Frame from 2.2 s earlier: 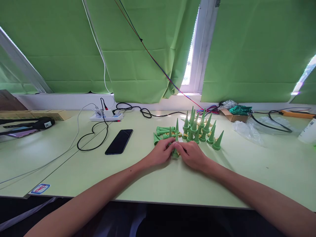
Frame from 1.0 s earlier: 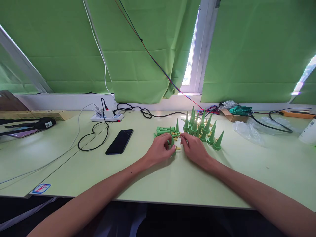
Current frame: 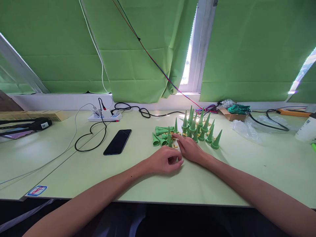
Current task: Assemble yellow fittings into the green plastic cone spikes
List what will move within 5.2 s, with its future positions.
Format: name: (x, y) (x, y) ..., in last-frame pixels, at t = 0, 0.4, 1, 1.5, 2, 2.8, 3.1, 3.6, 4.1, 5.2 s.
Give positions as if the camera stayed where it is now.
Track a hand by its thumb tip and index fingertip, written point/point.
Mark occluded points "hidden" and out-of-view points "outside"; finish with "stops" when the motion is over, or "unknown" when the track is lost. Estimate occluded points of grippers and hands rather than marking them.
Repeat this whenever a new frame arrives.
left hand: (181, 162)/(178, 166) (182, 163)/(179, 167) (182, 163)/(178, 167) (182, 163)/(178, 167) (175, 146)/(172, 152) (175, 143)/(176, 144) (174, 143)/(175, 145) (172, 139)/(171, 143) (175, 140)/(170, 137) (175, 140)/(177, 138)
right hand: (179, 142)/(171, 136) (179, 143)/(171, 137) (179, 142)/(173, 138) (179, 143)/(174, 140) (180, 137)/(175, 135) (182, 139)/(176, 139) (180, 139)/(176, 139) (180, 139)/(177, 140) (182, 135)/(180, 135) (182, 135)/(179, 136)

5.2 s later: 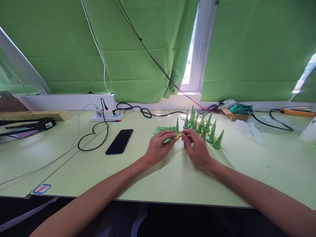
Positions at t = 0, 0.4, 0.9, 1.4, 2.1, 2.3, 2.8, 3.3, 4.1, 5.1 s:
left hand: (176, 139)/(178, 138) (176, 139)/(178, 138) (175, 138)/(177, 137) (175, 139)/(175, 138) (175, 138)/(175, 139) (175, 138)/(175, 139) (175, 139)/(175, 141) (177, 141)/(176, 142) (176, 140)/(175, 142) (176, 142)/(176, 145)
right hand: (183, 135)/(181, 136) (183, 135)/(182, 137) (183, 136)/(182, 137) (180, 137)/(179, 137) (180, 138)/(176, 138) (180, 137)/(177, 139) (179, 137)/(180, 144) (179, 137)/(183, 148) (179, 138)/(178, 143) (179, 137)/(184, 147)

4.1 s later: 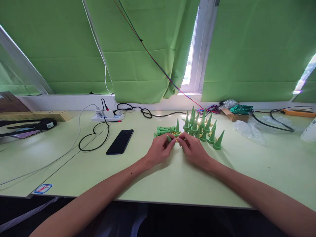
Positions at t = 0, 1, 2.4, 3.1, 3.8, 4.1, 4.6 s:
right hand: (179, 139)/(179, 143) (179, 138)/(185, 147) (178, 140)/(181, 146) (179, 140)/(179, 145) (179, 139)/(183, 148) (179, 140)/(180, 146) (179, 139)/(183, 148)

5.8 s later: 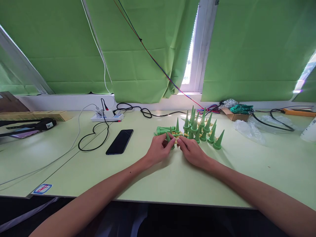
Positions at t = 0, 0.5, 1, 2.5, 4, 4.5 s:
green plastic cone spike: (169, 140) (168, 139) (169, 140) (173, 146) stops

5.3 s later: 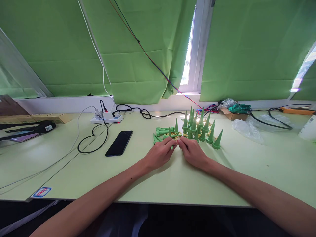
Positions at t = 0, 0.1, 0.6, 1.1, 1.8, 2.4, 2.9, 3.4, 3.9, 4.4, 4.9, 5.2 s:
green plastic cone spike: (172, 147) (172, 147) (172, 147) (172, 145) (172, 146) (172, 146) (171, 143) (173, 143) (177, 143) (177, 143) (192, 139) (195, 136)
left hand: (174, 145)/(177, 146) (174, 145)/(177, 146) (175, 146)/(178, 147) (175, 145)/(178, 145) (176, 146)/(178, 146) (175, 146)/(177, 147) (176, 146)/(176, 143) (174, 151)/(179, 143) (176, 152)/(181, 142) (176, 150)/(180, 142) stops
right hand: (179, 140)/(184, 149) (179, 140)/(184, 148) (179, 139)/(185, 149) (179, 139)/(183, 148) (178, 139)/(185, 149) (177, 138)/(186, 149) (179, 138)/(183, 146) (175, 146)/(175, 147) (177, 146)/(181, 150) (177, 144)/(181, 151) (197, 128)/(203, 139) (202, 121)/(206, 130)

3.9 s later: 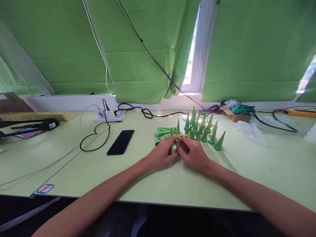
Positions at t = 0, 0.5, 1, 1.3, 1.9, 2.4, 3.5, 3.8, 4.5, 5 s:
green plastic cone spike: (179, 144) (179, 143) (195, 140) (198, 137) stops
green plastic cone spike: (171, 133) (171, 133) (171, 133) (171, 133) (171, 133) (171, 133) (171, 133) (170, 137) (172, 139) (172, 141)
left hand: (177, 153)/(182, 143) (178, 151)/(182, 142) (178, 148)/(178, 143) (179, 149)/(180, 147) (180, 151)/(181, 151) (180, 151)/(181, 153) (181, 154)/(179, 159) (171, 140)/(170, 139) (174, 143)/(176, 141) (176, 144)/(172, 146)
right hand: (179, 146)/(182, 150) (178, 144)/(183, 151) (199, 129)/(206, 140) (204, 122)/(208, 131) (200, 130)/(208, 134) (203, 131)/(209, 134) (184, 144)/(186, 149) (179, 151)/(179, 155) (182, 147)/(176, 136) (185, 146)/(176, 141)

